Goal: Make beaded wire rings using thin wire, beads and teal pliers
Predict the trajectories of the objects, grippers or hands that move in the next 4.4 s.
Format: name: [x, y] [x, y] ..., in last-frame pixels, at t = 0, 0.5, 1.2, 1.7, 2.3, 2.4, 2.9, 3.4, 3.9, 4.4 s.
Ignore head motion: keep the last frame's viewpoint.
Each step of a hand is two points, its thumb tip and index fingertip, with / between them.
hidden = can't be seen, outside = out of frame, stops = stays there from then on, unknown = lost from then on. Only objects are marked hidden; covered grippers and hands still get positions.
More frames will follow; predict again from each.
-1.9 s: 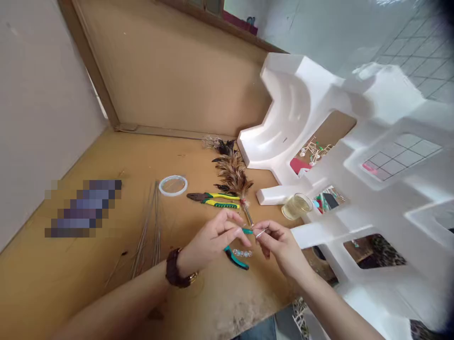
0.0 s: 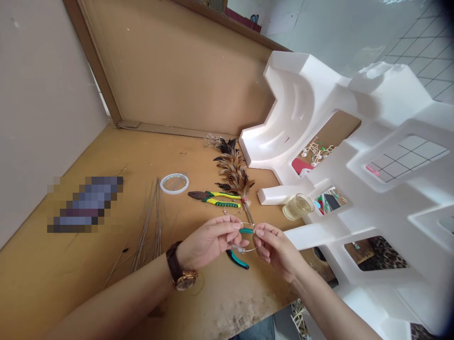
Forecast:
teal-handled needle-nose pliers: [231, 249] [231, 249] [231, 249] [229, 244] [229, 240] [240, 233] [258, 236] [259, 232] [257, 231] [261, 227]
beaded wire ring: [245, 240] [237, 233] [237, 230] [230, 229] [225, 227] [222, 223] [219, 218] [220, 219] [221, 219] [223, 217]
left hand: [241, 225]/[240, 229] [235, 217]/[244, 218] [234, 213]/[241, 215] [233, 212]/[241, 218] [230, 209]/[240, 215] [227, 205]/[237, 211] [223, 200]/[233, 204] [225, 202]/[234, 205] stops
right hand: [257, 229]/[257, 235] [251, 238]/[248, 237] [245, 246]/[241, 237] [239, 269]/[235, 237] [240, 257]/[236, 238] [249, 254]/[244, 234] [266, 252]/[260, 232] [269, 244]/[266, 228] [266, 244]/[265, 230] [268, 240]/[268, 232]

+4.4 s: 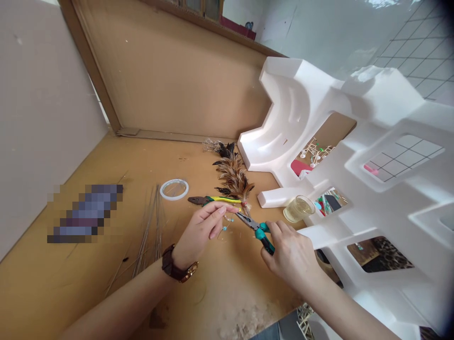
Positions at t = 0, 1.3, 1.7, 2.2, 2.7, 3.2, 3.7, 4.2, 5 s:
teal-handled needle-nose pliers: [260, 232] [266, 242] [265, 248] [261, 252] [260, 253] [261, 255] [260, 252] [262, 246] [262, 243]
beaded wire ring: [223, 222] [223, 236] [222, 239] [220, 241] [218, 241] [219, 242] [220, 239] [219, 231] [219, 231]
left hand: [226, 207]/[236, 210] [227, 214]/[233, 219] [227, 217]/[232, 222] [228, 220]/[231, 226] [229, 220]/[232, 227] [230, 221]/[233, 227] [228, 217]/[232, 222] [225, 210]/[230, 216] [226, 211]/[230, 216]
right hand: [269, 244]/[269, 236] [278, 260]/[268, 256] [274, 267]/[260, 259] [272, 274]/[254, 264] [273, 275]/[253, 266] [274, 274]/[255, 267] [270, 272]/[257, 264] [271, 263]/[261, 258] [272, 260]/[266, 255]

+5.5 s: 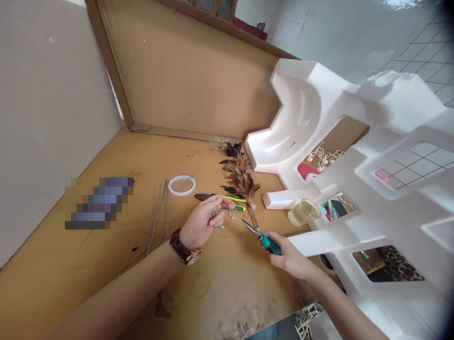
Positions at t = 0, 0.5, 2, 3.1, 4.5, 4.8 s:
teal-handled needle-nose pliers: [264, 240] [239, 254] stops
beaded wire ring: [221, 218] [226, 215] [233, 202] [234, 205] [237, 216] [235, 218]
left hand: [224, 200]/[230, 204] [222, 201]/[227, 199] [211, 187]/[217, 187] [229, 198]/[235, 205] stops
right hand: [269, 257]/[259, 245] [240, 264]/[237, 242] [252, 183]/[247, 187] [239, 195]/[236, 198] [240, 195]/[240, 201] [238, 195]/[238, 201]

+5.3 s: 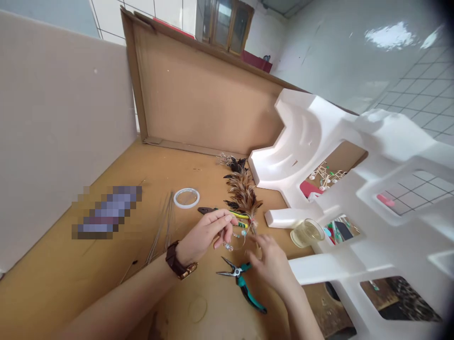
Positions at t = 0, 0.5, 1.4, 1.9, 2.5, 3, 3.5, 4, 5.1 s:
teal-handled needle-nose pliers: [240, 275] [242, 278] [282, 273] [276, 269] [270, 263] [267, 262] [270, 264] [294, 263] [279, 229]
beaded wire ring: [236, 238] [233, 247] [242, 241] [241, 244] [237, 246] [237, 247] [240, 248] [238, 243] [250, 262]
left hand: [233, 216]/[237, 225] [234, 223]/[237, 232] [240, 237]/[241, 247] [241, 238]/[243, 249] [237, 234]/[240, 243] [236, 233]/[240, 239] [239, 235]/[242, 244] [234, 220]/[239, 228] [252, 248]/[250, 248]
right hand: [252, 252]/[248, 239] [254, 302]/[247, 267] [292, 296]/[280, 269] [285, 287]/[277, 261] [276, 279]/[275, 255] [272, 277]/[273, 253] [280, 278]/[275, 256] [291, 278]/[289, 262] [263, 244]/[264, 233]

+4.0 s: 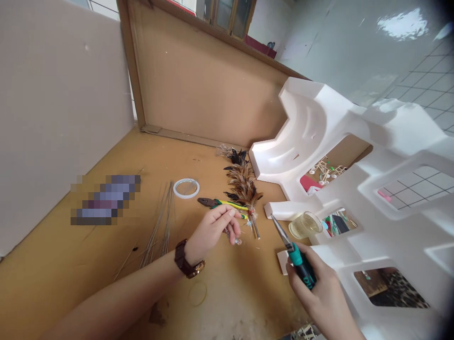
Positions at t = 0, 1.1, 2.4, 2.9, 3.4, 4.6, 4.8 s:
teal-handled needle-nose pliers: [294, 253] [282, 220] [272, 216] [272, 214] [269, 215] [291, 248] [283, 237]
beaded wire ring: [239, 232] [251, 251] [245, 252] [245, 251] [248, 248] [242, 240] [247, 260]
left hand: [236, 210]/[240, 218] [253, 237]/[251, 238] [249, 249]/[256, 248] [249, 250]/[256, 247] [251, 241]/[256, 244] [252, 236]/[249, 240] [260, 255]/[255, 257]
right hand: [291, 267]/[289, 252] [265, 234]/[265, 224] [257, 231]/[257, 221] [258, 231]/[257, 220] [257, 229]/[256, 219] [276, 255]/[278, 249] [268, 247]/[269, 238]

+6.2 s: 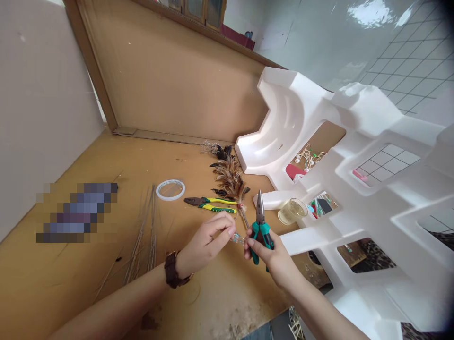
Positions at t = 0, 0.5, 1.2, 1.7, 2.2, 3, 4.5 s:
teal-handled needle-nose pliers: [260, 228] [258, 230] [257, 229] [254, 231] [262, 241] [276, 272] [275, 275]
beaded wire ring: [238, 239] [239, 241] [237, 243] [231, 245] [230, 249] [226, 252] [227, 254]
left hand: [234, 228]/[234, 241] [234, 235]/[235, 240] [235, 234]/[232, 240] [233, 221]/[230, 230] [235, 226]/[231, 232] [238, 231]/[231, 234] [238, 234]/[231, 236]
right hand: [248, 237]/[250, 235] [246, 238]/[246, 238] [244, 238]/[246, 237] [243, 242]/[243, 240] [254, 253]/[253, 250] [281, 292]/[284, 288] [280, 294]/[283, 292]

